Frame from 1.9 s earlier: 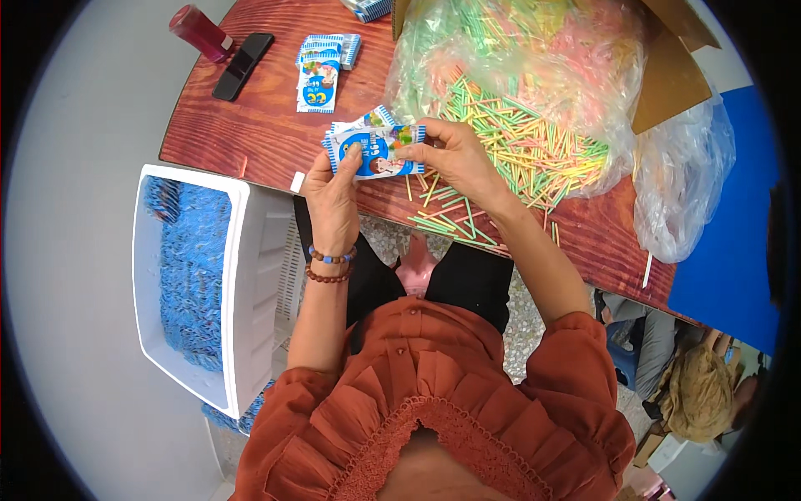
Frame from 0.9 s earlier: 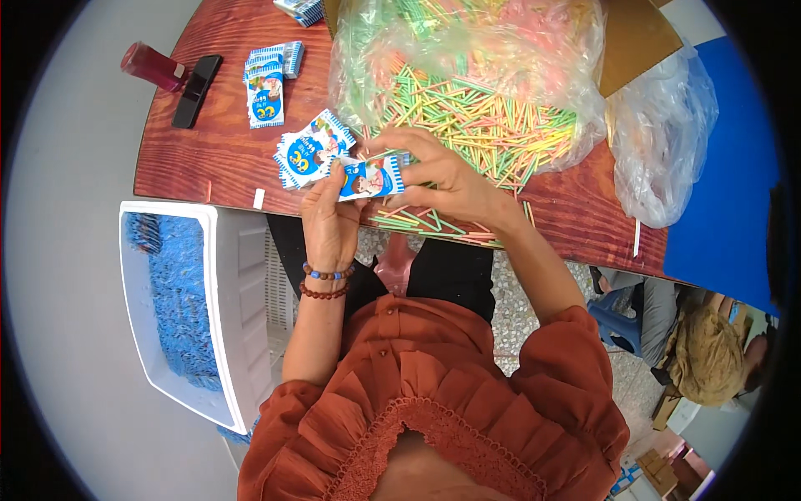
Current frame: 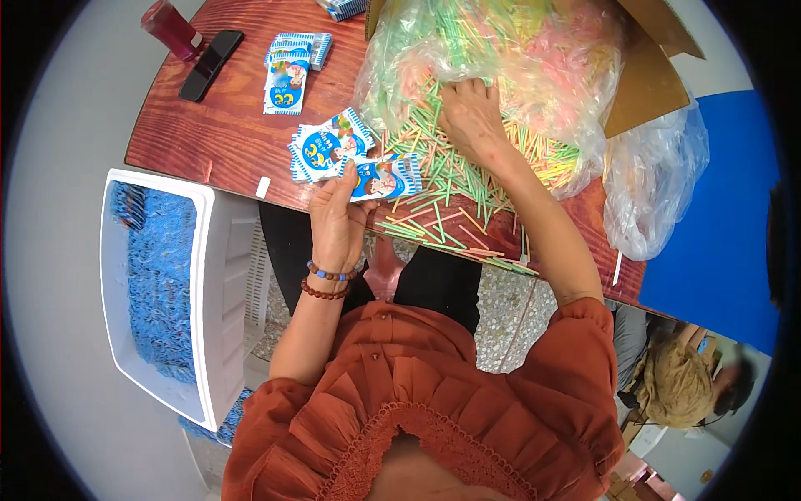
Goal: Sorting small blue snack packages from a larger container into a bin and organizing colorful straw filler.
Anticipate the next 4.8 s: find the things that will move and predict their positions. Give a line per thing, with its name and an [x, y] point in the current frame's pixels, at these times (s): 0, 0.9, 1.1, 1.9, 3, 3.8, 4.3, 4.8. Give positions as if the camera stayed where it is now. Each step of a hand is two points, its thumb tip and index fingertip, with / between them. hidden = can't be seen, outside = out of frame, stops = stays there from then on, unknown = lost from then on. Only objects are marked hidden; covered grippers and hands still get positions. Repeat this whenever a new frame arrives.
blue and white snack packet: [384, 178] [399, 129] [412, 119] [421, 120] [281, 87] stops
blue and white snack packet: [333, 142] [333, 142] [333, 142] [333, 142] [333, 142] [325, 147] [363, 167] [372, 169]
bunch of colorful straws: hidden [488, 76] [524, 78] [482, 100] hidden hidden hidden hidden
left hand: [350, 168]/[362, 171] [364, 130]/[382, 132] [375, 120]/[391, 124] [387, 116]/[409, 115] [256, 109]/[254, 105] [305, 147]/[299, 154] [332, 159]/[336, 152] [333, 160]/[346, 160]
right hand: [447, 109]/[448, 94] [483, 70]/[472, 64] [517, 72]/[509, 62] [471, 96]/[455, 72] [292, 69]/[301, 65] [346, 132]/[347, 122] [382, 160]/[380, 161] [439, 107]/[441, 104]

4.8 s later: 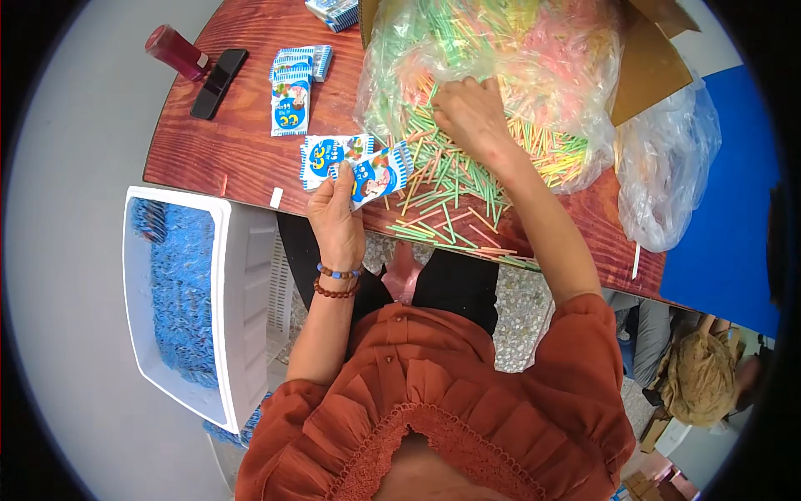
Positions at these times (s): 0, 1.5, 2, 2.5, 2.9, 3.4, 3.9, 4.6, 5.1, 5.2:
blue and white snack packet: [378, 174] [408, 133] [421, 131] [426, 128] [436, 123] [429, 117] [397, 108] [295, 108] [287, 110] [287, 110]
bunch of colorful straws: hidden [490, 78] [500, 90] [486, 102] [495, 93] hidden hidden hidden hidden hidden
left hand: [341, 168]/[353, 167] [372, 131]/[388, 138] [381, 125]/[397, 153] [391, 124]/[407, 149] [402, 120]/[419, 139] [394, 116]/[414, 121] [359, 115]/[377, 105] [264, 139]/[256, 136] [316, 152]/[299, 159] [311, 149]/[298, 158]
right hand: [442, 108]/[444, 106] [501, 63]/[489, 62] [505, 79]/[494, 71] [476, 102]/[457, 89] [487, 95]/[465, 74] [465, 83]/[446, 65] [423, 74]/[420, 43] [296, 95]/[290, 66] [332, 126]/[329, 109] [343, 140]/[343, 123]

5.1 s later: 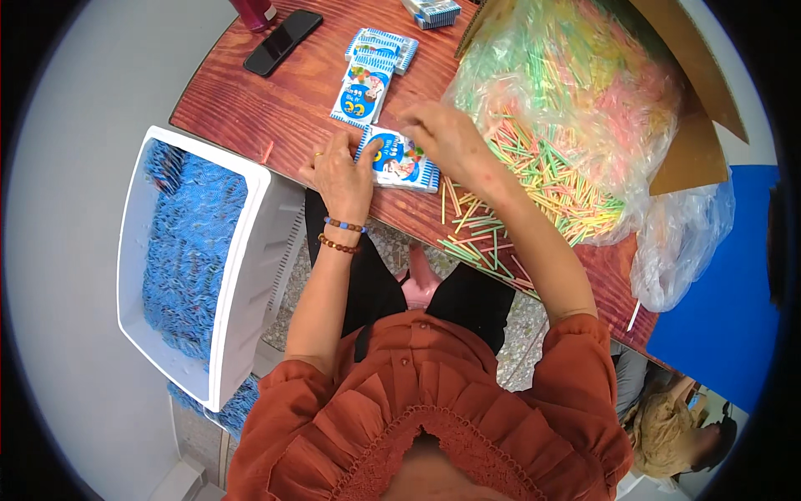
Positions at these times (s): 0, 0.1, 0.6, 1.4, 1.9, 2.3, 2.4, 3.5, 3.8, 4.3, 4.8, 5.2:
blue and white snack packet: [400, 160] [400, 160] [394, 157] [394, 157] [432, 203] [450, 208] [450, 211] [440, 208] [439, 207] [447, 207] [474, 165] [451, 174]
left hand: [377, 145]/[356, 147] [374, 141]/[357, 146] [360, 139]/[351, 145] [361, 147]/[366, 143] [402, 191]/[405, 180] [422, 196]/[424, 183] [418, 195]/[420, 185] [404, 191]/[423, 194] [405, 188]/[419, 186] [414, 189]/[431, 187] [433, 156]/[448, 161] [411, 166]/[425, 165]
right hand: [407, 125]/[406, 107] [411, 142]/[414, 125] [411, 141]/[418, 135] [412, 147]/[410, 137] [450, 200]/[446, 196] [467, 207]/[461, 203] [467, 207]/[461, 205] [491, 140]/[495, 133] [490, 140]/[494, 125] [507, 141]/[507, 107] [555, 115]/[543, 119] [506, 148]/[508, 144]

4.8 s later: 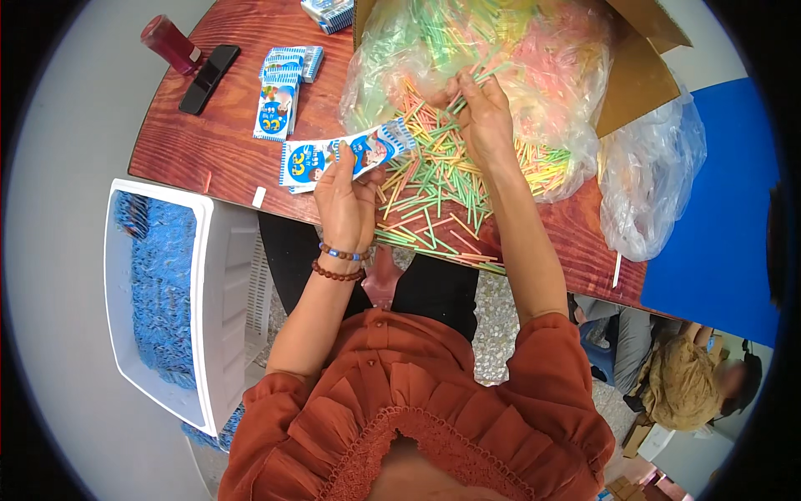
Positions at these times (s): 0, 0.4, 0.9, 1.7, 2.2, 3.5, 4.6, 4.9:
blue and white snack packet: [378, 147] [357, 161] [360, 161] [395, 133] [400, 136] [353, 112] [269, 125] [269, 125]
bunch of colorful straws: [473, 85] hidden hidden [492, 93] [478, 107] hidden hidden hidden
left hand: [342, 149]/[359, 150] [323, 163]/[337, 160] [323, 164]/[337, 157] [362, 132]/[382, 138] [370, 132]/[389, 134] [330, 124]/[339, 111] [305, 158]/[290, 169] [293, 159]/[289, 160]
right hand: [460, 75]/[449, 84] [427, 124]/[429, 120] [421, 125]/[427, 116] [504, 76]/[489, 71] [472, 96]/[454, 87] [448, 52]/[416, 47] [374, 111]/[388, 110] [416, 144]/[420, 130]

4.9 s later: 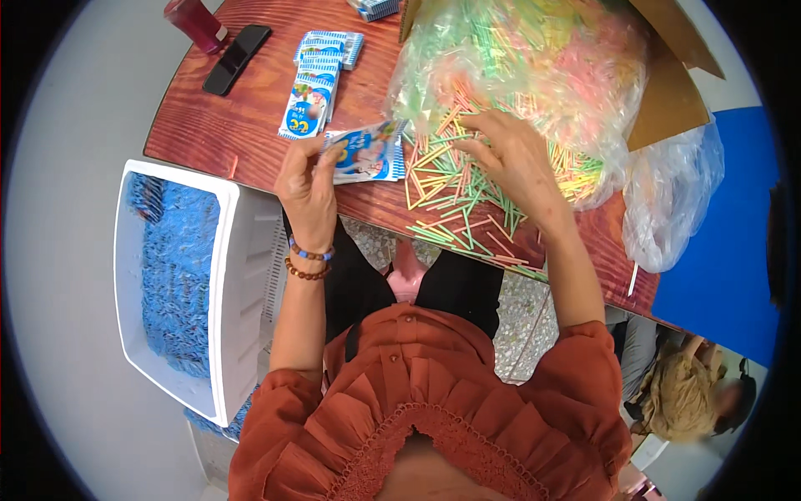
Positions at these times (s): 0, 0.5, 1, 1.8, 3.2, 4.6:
blue and white snack packet: [360, 145] [406, 172] [413, 175] [412, 180] [447, 160] [445, 161]
left hand: [337, 149]/[333, 149] [390, 163]/[390, 153] [380, 161]/[397, 159] [377, 167]/[395, 167] [411, 148]/[428, 155] [412, 152]/[428, 156]
right hand: [465, 146]/[469, 132] [432, 166]/[427, 165] [446, 196]/[446, 170] [496, 170]/[510, 156] [535, 111]/[524, 104] [533, 115]/[521, 108]

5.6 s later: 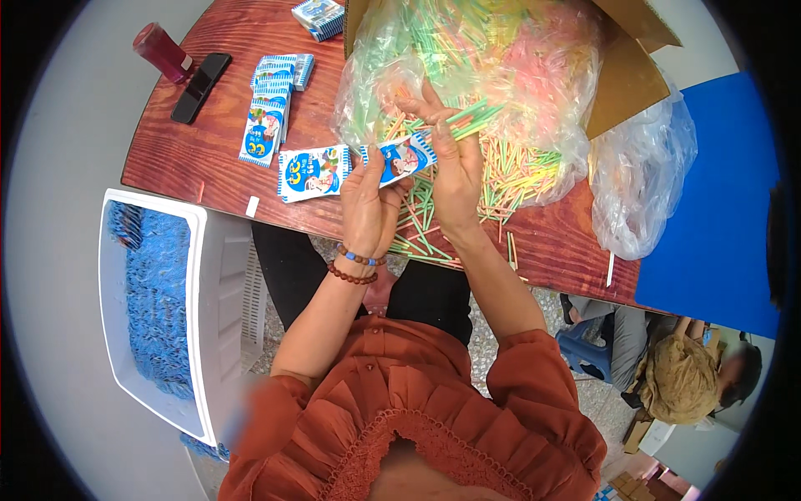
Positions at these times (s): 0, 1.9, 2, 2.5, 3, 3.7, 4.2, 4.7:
blue and white snack packet: [400, 157] [303, 131] [260, 132] [260, 142] stops
blue and white snack packet: [313, 172] [313, 172] [313, 172] [313, 172] [304, 172] [314, 197] [367, 203] [377, 203]
left hand: [372, 149]/[392, 149] [291, 140]/[296, 128] [253, 152]/[255, 138] [292, 175]/[269, 174] [292, 175]/[280, 187] [296, 184]/[298, 176] [338, 195]/[337, 186] [335, 189]/[340, 190]
right hand: [444, 122]/[424, 103] [322, 132]/[327, 124] [274, 122]/[280, 119] [290, 108]/[300, 91] [348, 142]/[352, 130] [340, 179]/[339, 175] [380, 192]/[377, 187] [386, 189]/[382, 185]

